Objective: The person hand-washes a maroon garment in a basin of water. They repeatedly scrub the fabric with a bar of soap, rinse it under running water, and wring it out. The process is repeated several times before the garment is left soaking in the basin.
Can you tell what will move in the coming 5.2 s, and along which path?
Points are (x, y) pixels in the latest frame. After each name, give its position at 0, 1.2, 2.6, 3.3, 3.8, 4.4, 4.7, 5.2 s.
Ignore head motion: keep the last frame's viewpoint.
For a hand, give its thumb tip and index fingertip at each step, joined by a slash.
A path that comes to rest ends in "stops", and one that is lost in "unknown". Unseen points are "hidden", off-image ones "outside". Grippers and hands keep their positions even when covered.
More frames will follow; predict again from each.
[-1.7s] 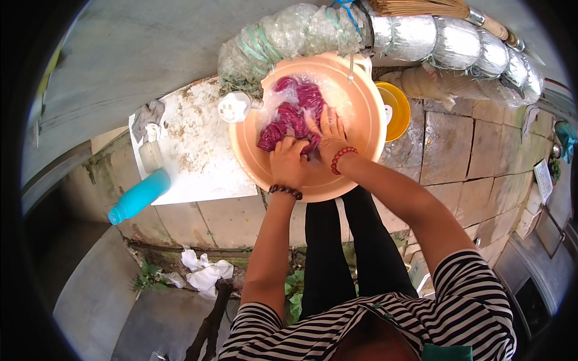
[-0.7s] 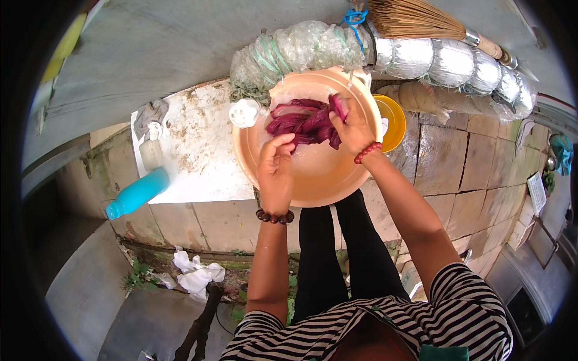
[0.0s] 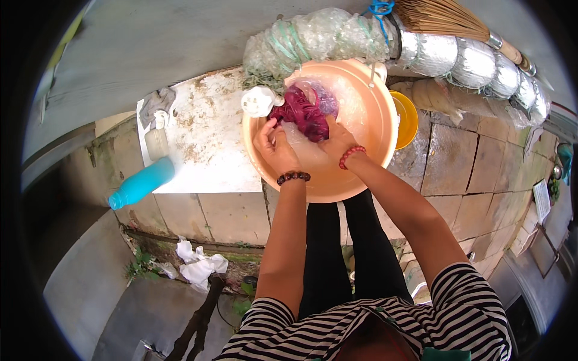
maroon garment: (303, 112) (306, 111) (343, 160) (295, 159) (242, 146) (313, 167) (391, 170) (396, 172)
peach plastic basin: (321, 131) (321, 131) (321, 131) (321, 131) (309, 124) (377, 181) (421, 191) (421, 255)
left hand: (279, 131)/(274, 124) (278, 127)/(266, 115) (317, 147)/(348, 144) (313, 164)/(296, 145) (254, 145)/(246, 134) (317, 173)/(309, 152) (398, 178)/(382, 154) (399, 173)/(386, 161)
right hand: (323, 141)/(324, 118) (325, 135)/(330, 106) (354, 116)/(329, 112) (282, 140)/(292, 114) (363, 149)/(364, 138) (408, 225)/(405, 221) (430, 215)/(427, 216) (422, 267)/(416, 267)

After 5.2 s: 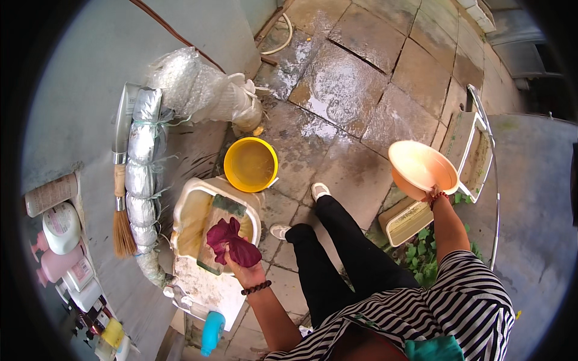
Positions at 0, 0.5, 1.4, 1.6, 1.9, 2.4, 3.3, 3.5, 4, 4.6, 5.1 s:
maroon garment: (230, 242) (225, 259) (224, 261) (216, 262) (215, 271) (215, 271) (215, 271) (220, 257) (222, 249) (227, 253) (225, 244)
peach plastic basin: (423, 170) (412, 107) (237, 229) (235, 217) (225, 242) (228, 228) (228, 232) (223, 236) (219, 233) (210, 244) (210, 244)
white tap knob: (169, 292) (169, 292) (169, 292) (169, 292) (169, 292) (170, 287) (170, 285) (170, 285) (170, 285) (170, 285) (173, 280)
left hand: (224, 247)/(227, 238) (216, 263)/(221, 256) (236, 263)/(228, 262) (225, 267)/(225, 262) (234, 283)/(231, 280) (242, 266)/(244, 266) (240, 273)/(230, 272) (235, 277)/(223, 273) (219, 272)/(212, 268) (180, 287)/(167, 287) (173, 275)/(170, 283)
right hand: (431, 180)/(428, 185) (434, 127)/(438, 133) (263, 221)/(264, 216) (257, 210)/(259, 199) (187, 267)/(176, 251) (176, 282)/(168, 275) (207, 258)/(184, 251) (232, 262)/(211, 240) (232, 244)/(219, 241) (236, 251)/(228, 253) (243, 245)/(223, 242)

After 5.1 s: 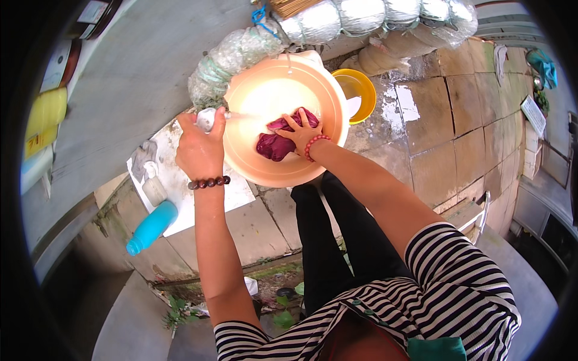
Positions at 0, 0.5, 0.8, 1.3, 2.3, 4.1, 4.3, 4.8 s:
left hand: (223, 111)/(195, 120) (215, 105)/(200, 132) (209, 103)/(214, 137) (193, 110)/(212, 125) (192, 114)/(216, 121) (276, 136)/(262, 115) (281, 160)/(270, 131) (286, 158)/(272, 131)
right hand: (300, 152)/(277, 133) (293, 150)/(276, 133) (294, 149)/(278, 132) (294, 152)/(276, 132) (297, 152)/(278, 132) (293, 152)/(280, 130) (290, 150)/(278, 126) (286, 152)/(276, 125)

